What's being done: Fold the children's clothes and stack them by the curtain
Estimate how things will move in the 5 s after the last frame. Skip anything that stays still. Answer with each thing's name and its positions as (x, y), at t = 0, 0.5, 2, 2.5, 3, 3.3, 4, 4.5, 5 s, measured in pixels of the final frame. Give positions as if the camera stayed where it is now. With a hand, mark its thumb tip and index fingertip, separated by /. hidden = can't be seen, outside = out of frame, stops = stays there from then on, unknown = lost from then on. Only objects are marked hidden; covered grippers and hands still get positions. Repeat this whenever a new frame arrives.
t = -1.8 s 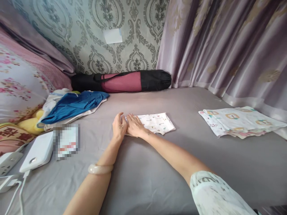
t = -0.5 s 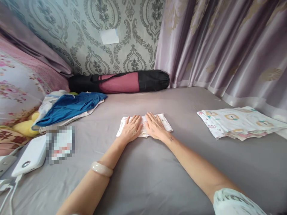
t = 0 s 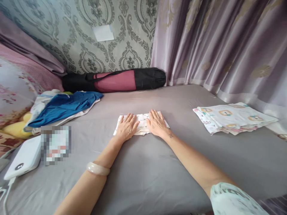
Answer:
small white printed child's garment: (142, 123) (142, 123) (138, 124) (153, 120) (211, 112) (236, 113) (234, 115) (227, 117) (223, 117)
left hand: (138, 123)/(137, 117) (131, 121)/(128, 115) (124, 123)/(120, 125) (138, 115)/(132, 119) (191, 107)/(185, 111) (216, 107)/(211, 111) (219, 110)/(214, 112) (213, 115)/(210, 118) (223, 118)/(220, 113)
right hand: (147, 119)/(149, 113) (152, 117)/(156, 111) (162, 121)/(162, 120) (179, 113)/(179, 114) (243, 105)/(243, 106) (270, 102)/(272, 102) (269, 102)/(271, 102) (260, 109)/(262, 109) (249, 104)/(245, 104)

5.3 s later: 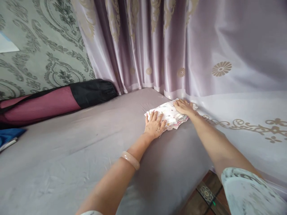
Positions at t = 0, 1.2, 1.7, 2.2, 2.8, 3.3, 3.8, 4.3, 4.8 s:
blue Pepsi T-shirt: (8, 135) (8, 135) (8, 135) (8, 135) (8, 135) outside outside outside (35, 149)
left hand: (165, 122)/(162, 115) (82, 147)/(78, 141) unknown

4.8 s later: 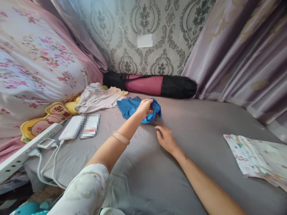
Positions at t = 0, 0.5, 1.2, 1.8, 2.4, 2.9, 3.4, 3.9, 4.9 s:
blue Pepsi T-shirt: (140, 111) (158, 113) (159, 109) (166, 129) (164, 131) (167, 129) (167, 132) (170, 139) (164, 98)
left hand: (154, 100)/(153, 102) (176, 100)/(177, 103) (162, 91)/(158, 100) (143, 96)/(140, 105) (147, 108)/(148, 104) (152, 109)/(151, 106) (152, 109)/(151, 110) (145, 108)/(144, 109) (119, 32)/(118, 35)
right hand: (158, 132)/(154, 129) (156, 132)/(157, 121) (168, 119)/(169, 118) (180, 117)/(177, 115) (181, 119)/(179, 119) (193, 110)/(190, 112) (194, 112)/(191, 115) (197, 125)/(193, 123) (244, 43)/(234, 46)

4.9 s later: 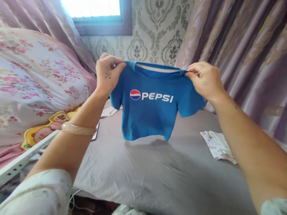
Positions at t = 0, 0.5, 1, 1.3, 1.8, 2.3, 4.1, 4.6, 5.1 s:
blue Pepsi T-shirt: (152, 102) (156, 100) (159, 104) (158, 103) hidden (155, 144) (149, 139) (149, 137) (150, 134)
right hand: (184, 75)/(182, 75) (184, 73)/(182, 77) (182, 76)/(180, 78) (183, 73)/(180, 76) (206, 73)/(197, 71) (177, 102)/(175, 104) (158, 115)/(158, 115) (162, 114)/(164, 118) (172, 120)/(174, 120)

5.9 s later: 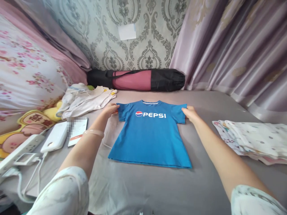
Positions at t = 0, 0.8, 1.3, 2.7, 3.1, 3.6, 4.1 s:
left hand: (121, 106)/(120, 107) (119, 107)/(117, 106) (146, 107)/(142, 102) (124, 152)/(119, 138) (114, 160)/(113, 146) (110, 154)/(115, 142) (110, 159)/(119, 152)
right hand: (181, 110)/(179, 109) (185, 111)/(187, 110) (156, 107)/(158, 102) (187, 170)/(181, 158) (189, 161)/(182, 160) (192, 160)/(188, 160) (197, 169)/(188, 169)

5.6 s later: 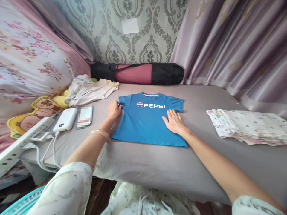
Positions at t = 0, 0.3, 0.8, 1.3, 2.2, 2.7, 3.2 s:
left hand: (121, 105)/(119, 103) (136, 120)/(135, 114) (138, 122)/(135, 117) (148, 106)/(145, 104) (148, 99)/(145, 96) (149, 99)/(145, 94) (150, 102)/(147, 97)
right hand: (164, 117)/(168, 111) (161, 125)/(165, 117) (161, 125)/(163, 118) (160, 107)/(166, 103) (154, 98)/(159, 95) (154, 97)/(160, 94) (152, 101)/(154, 97)

